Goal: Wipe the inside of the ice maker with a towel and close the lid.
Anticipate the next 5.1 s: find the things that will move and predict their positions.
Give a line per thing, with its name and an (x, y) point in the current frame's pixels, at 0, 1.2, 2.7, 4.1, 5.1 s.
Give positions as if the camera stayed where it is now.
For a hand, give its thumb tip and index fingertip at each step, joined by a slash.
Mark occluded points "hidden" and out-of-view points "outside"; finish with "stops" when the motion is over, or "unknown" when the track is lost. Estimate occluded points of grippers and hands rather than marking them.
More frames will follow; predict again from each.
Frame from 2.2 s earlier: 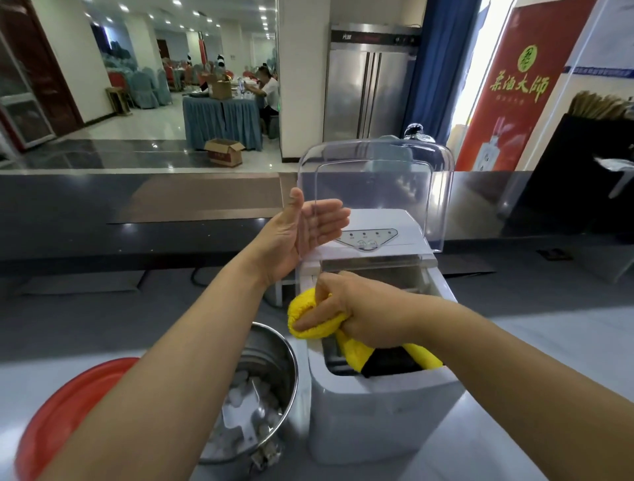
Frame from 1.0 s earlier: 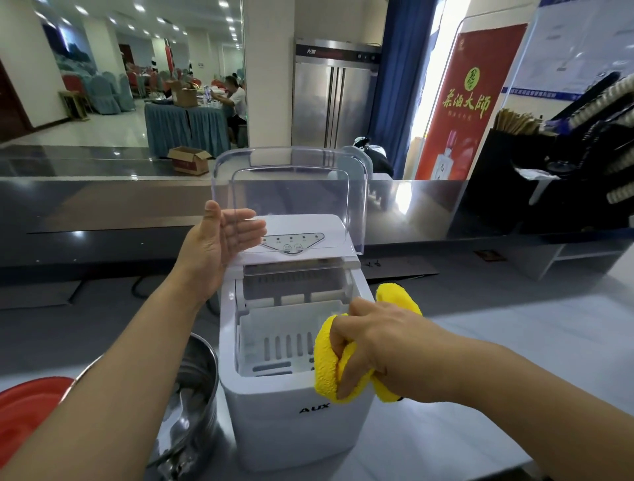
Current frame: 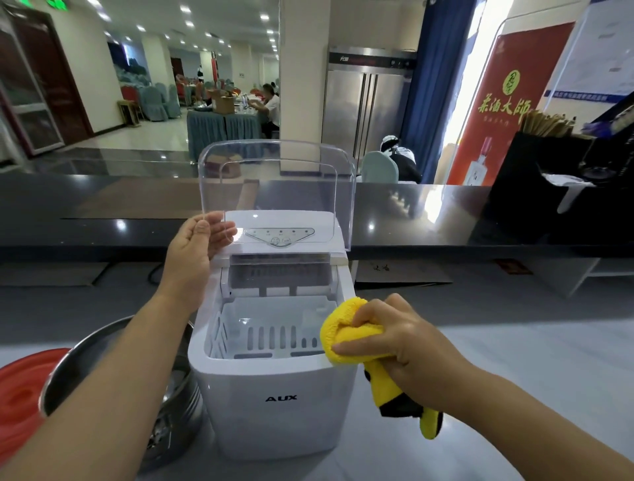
yellow and dark gray towel: (376, 365) (404, 293) (250, 324) (239, 334) (271, 350)
left hand: (202, 220)/(223, 218) (200, 221)/(222, 218) (208, 242)/(224, 247) stops
right hand: (379, 349)/(332, 348) (328, 291)/(321, 290) (251, 298)/(248, 277) (215, 312)/(217, 296) (295, 335)/(252, 347)

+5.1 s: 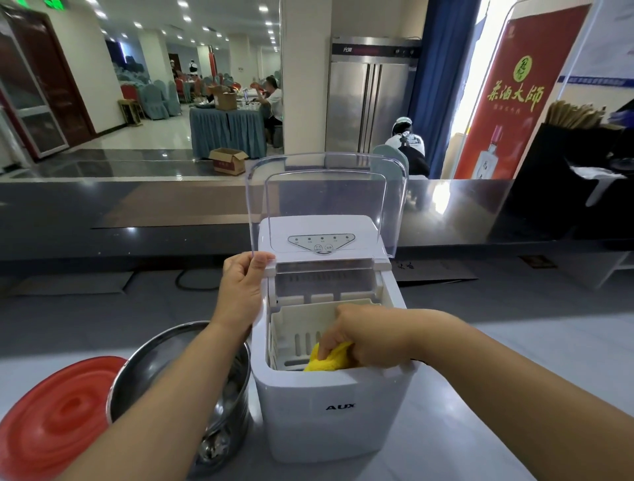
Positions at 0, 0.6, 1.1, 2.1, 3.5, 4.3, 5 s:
yellow and dark gray towel: (330, 359) (339, 285) (341, 275) (360, 315) (363, 331) (378, 347) (320, 356)
left hand: (260, 252)/(273, 256) (262, 251)/(260, 262) (276, 236)/(263, 255) (363, 305)/(349, 288) (379, 311)/(378, 302) (351, 353)/(384, 364) (305, 338)/(318, 355)
right hand: (353, 344)/(311, 356) (343, 261)/(333, 237) (353, 247)/(353, 220) (398, 256)/(383, 263) (418, 251)/(393, 259) (414, 250)/(390, 260) (412, 249)/(388, 261)

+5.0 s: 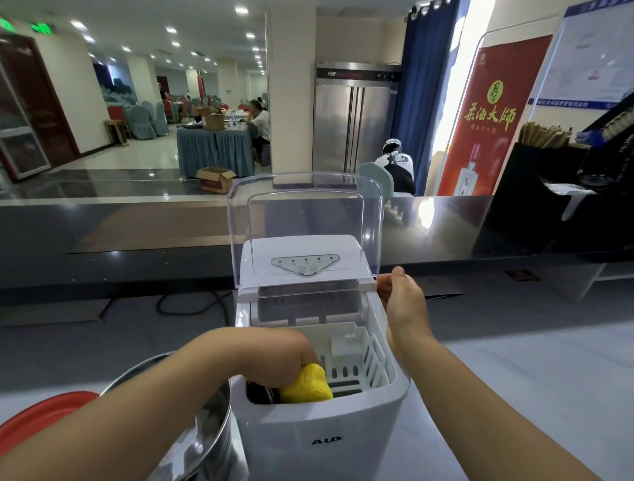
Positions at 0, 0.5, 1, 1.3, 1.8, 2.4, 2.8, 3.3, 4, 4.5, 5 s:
yellow and dark gray towel: (304, 385) (319, 330) (336, 323) (292, 321) (323, 332) (347, 370) (348, 385) (341, 377) (318, 390) (317, 380) (319, 390)
left hand: (288, 367)/(302, 384) (306, 328)/(308, 322) (318, 320)/(323, 320) (337, 326)/(347, 308) (297, 338)/(310, 307) (325, 357)/(349, 338) (329, 382)/(355, 378) (342, 362)/(361, 347) (305, 378)/(312, 390) (296, 376)/(303, 370) (308, 388)/(330, 386)
right hand: (396, 269)/(373, 281) (397, 270)/(373, 283) (396, 269)/(372, 281) (396, 269)/(373, 281) (396, 268)/(374, 279) (360, 297)/(369, 282) (360, 337)/(363, 310) stops

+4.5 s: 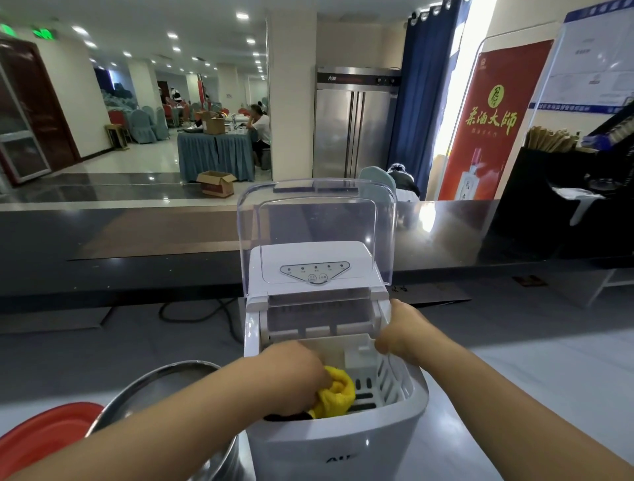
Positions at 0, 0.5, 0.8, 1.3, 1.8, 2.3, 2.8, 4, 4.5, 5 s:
yellow and dark gray towel: (331, 395) (334, 405) (346, 389) (336, 391) (292, 398) (310, 394) (305, 392) (286, 403) (276, 360) (304, 362)
left hand: (309, 389)/(314, 382) (321, 402)/(343, 400) (349, 372)/(366, 368) (280, 308)/(288, 301) (252, 288)/(259, 278) (261, 298)/(255, 267) (258, 297)/(259, 276) (257, 296)/(261, 278) (247, 294)/(262, 281) (247, 297)/(260, 282)
right hand: (376, 343)/(377, 319) (372, 343)/(375, 317) (373, 336)/(377, 319) (361, 305)/(377, 296) (289, 416)/(316, 395) (323, 405)/(310, 377) (344, 387)/(309, 393) (291, 406)/(268, 387) (270, 347)/(269, 327) (309, 330)/(309, 321)

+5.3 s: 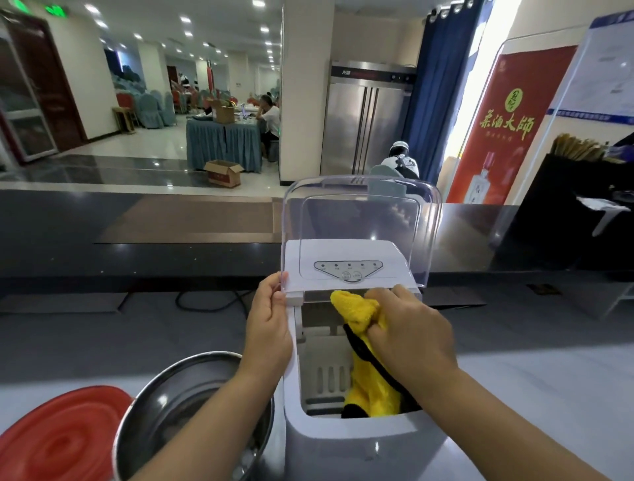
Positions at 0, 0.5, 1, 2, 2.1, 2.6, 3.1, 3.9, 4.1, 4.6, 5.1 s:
yellow and dark gray towel: (367, 355) (324, 349) (390, 341) (362, 283) (370, 275) (356, 344) (317, 367) (440, 337) (507, 328) outside outside
left hand: (279, 290)/(289, 275) (279, 288)/(293, 276) (281, 289)/(300, 278) (282, 289)/(291, 264) (282, 288)/(292, 263) (282, 289)/(294, 263) (283, 289)/(292, 262) (438, 322)/(421, 296) (534, 318)/(498, 269) outside outside
right hand: (368, 314)/(363, 300) (321, 311)/(312, 304) (391, 288)/(384, 276) (376, 227)/(371, 197) (386, 221)/(392, 188) (345, 287)/(330, 281) (311, 353)/(297, 337) (459, 276)/(455, 257) (538, 270)/(510, 243) (625, 368)/outside outside

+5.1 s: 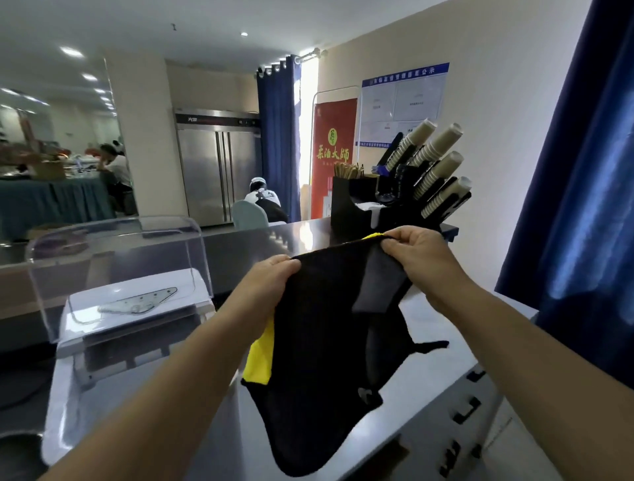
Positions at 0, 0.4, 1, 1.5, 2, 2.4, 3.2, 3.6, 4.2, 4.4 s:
yellow and dark gray towel: (327, 342) (376, 330) (388, 350) (340, 373) (344, 376) (309, 396) outside outside outside outside
left hand: (302, 263)/(308, 274) (298, 329)/(304, 328) (366, 358)/(383, 357) (333, 318)/(340, 312) (312, 298)/(319, 294) (308, 299)/(313, 297) (156, 414)/(143, 427) outside outside outside
right hand: (381, 243)/(374, 243) (400, 244)/(396, 248) (384, 268)/(376, 274) (341, 312)/(341, 301) (348, 299)/(343, 302) (328, 357)/(311, 355) outside/(224, 469) (176, 470)/outside outside outside

